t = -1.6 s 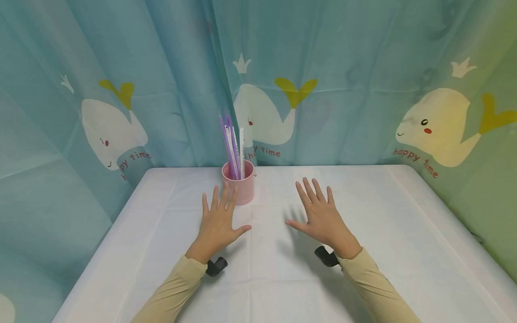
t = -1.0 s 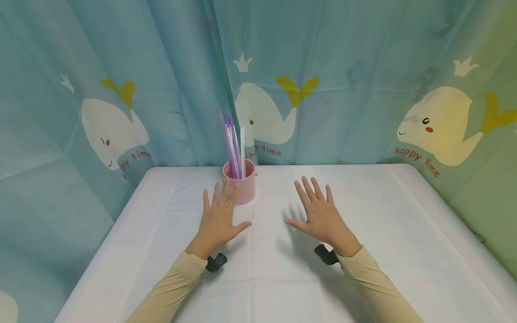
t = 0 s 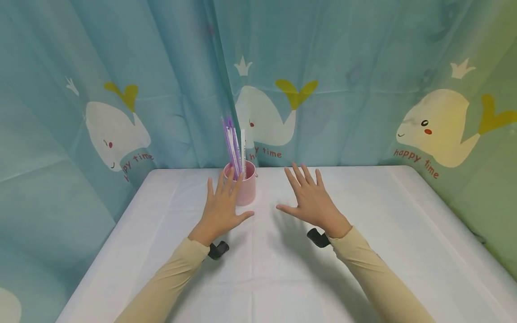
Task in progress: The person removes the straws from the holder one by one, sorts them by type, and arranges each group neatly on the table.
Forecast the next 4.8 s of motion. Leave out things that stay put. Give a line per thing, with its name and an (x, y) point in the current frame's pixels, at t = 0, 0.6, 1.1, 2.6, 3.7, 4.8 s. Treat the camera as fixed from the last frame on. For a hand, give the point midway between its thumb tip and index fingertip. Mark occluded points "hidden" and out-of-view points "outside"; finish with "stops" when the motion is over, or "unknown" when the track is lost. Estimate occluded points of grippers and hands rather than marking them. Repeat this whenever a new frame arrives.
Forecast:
white paper-wrapped straw: (243, 161) (243, 161) (243, 161) (243, 161) (248, 163) (262, 131)
left hand: (247, 193) (239, 180) (228, 172) (232, 176) (235, 181) (234, 181)
right hand: (282, 188) (274, 173) (266, 161) (249, 151) (246, 160) (261, 129)

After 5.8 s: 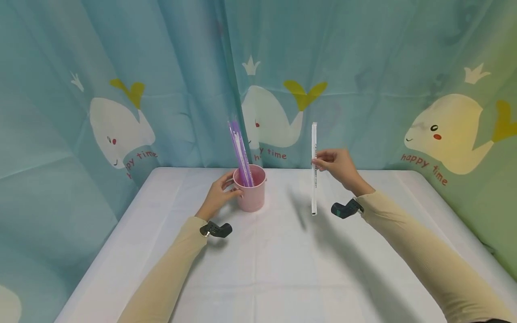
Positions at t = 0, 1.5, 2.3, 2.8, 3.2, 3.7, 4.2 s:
white paper-wrapped straw: (314, 168) (312, 205) (311, 206) (306, 187) stops
right hand: (313, 160) (311, 195) (311, 196) (315, 186) (307, 167) (280, 150) (255, 153)

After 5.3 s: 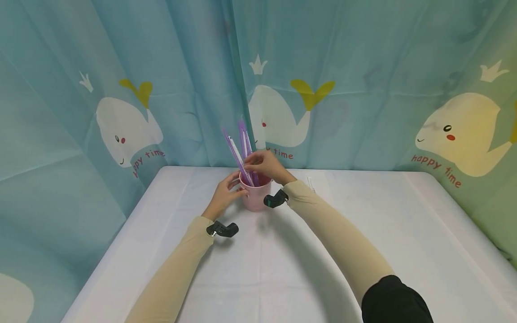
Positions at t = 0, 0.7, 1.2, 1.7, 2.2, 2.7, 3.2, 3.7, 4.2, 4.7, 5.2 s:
white paper-wrapped straw: (242, 164) hidden hidden hidden (238, 170) (242, 165) (247, 153) (254, 143) (268, 134) (292, 148) (318, 171)
right hand: (244, 166) (239, 172) (238, 172) (238, 172) (238, 173) (242, 167) (246, 156) (252, 141) (266, 129) (290, 143) (316, 165)

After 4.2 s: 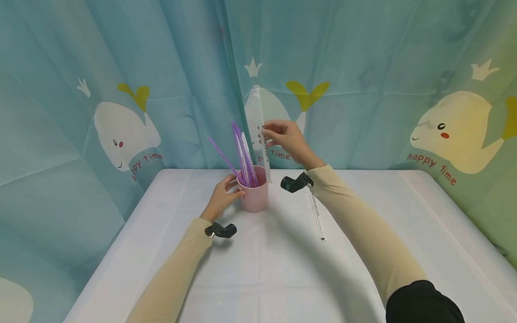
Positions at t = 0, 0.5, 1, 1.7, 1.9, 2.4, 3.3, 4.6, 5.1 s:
white paper-wrapped straw: (263, 135) (288, 148) (314, 170) (328, 192) (329, 196) (328, 199) (323, 204) (321, 206) (320, 209)
right hand: (262, 130) (286, 143) (312, 164) (326, 185) (327, 187) (325, 190) (322, 196) (324, 197) (330, 189)

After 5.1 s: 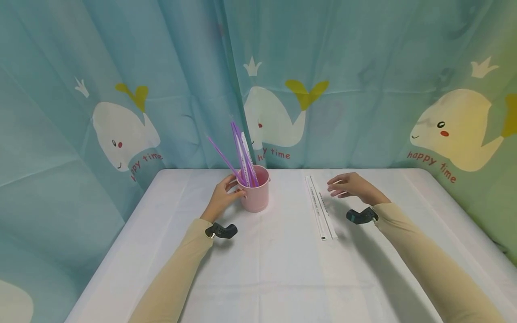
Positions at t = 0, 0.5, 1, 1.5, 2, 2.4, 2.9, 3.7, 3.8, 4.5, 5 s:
white paper-wrapped straw: (250, 162) (250, 162) (250, 162) (250, 162) (250, 162) (250, 162) (249, 163) (253, 160) (254, 159) (259, 150) (264, 139)
right hand: (330, 188) (320, 171) (296, 158) (275, 151) (261, 153) (255, 158) (251, 164) (253, 161) (254, 160) (258, 149) (263, 138)

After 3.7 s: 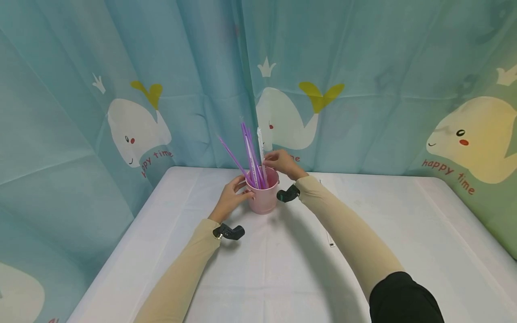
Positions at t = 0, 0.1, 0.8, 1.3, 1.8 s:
white paper-wrapped straw: (263, 161) (264, 161) (269, 151) (275, 140) (292, 132)
right hand: (263, 162) (264, 161) (268, 151) (274, 140) (287, 131)

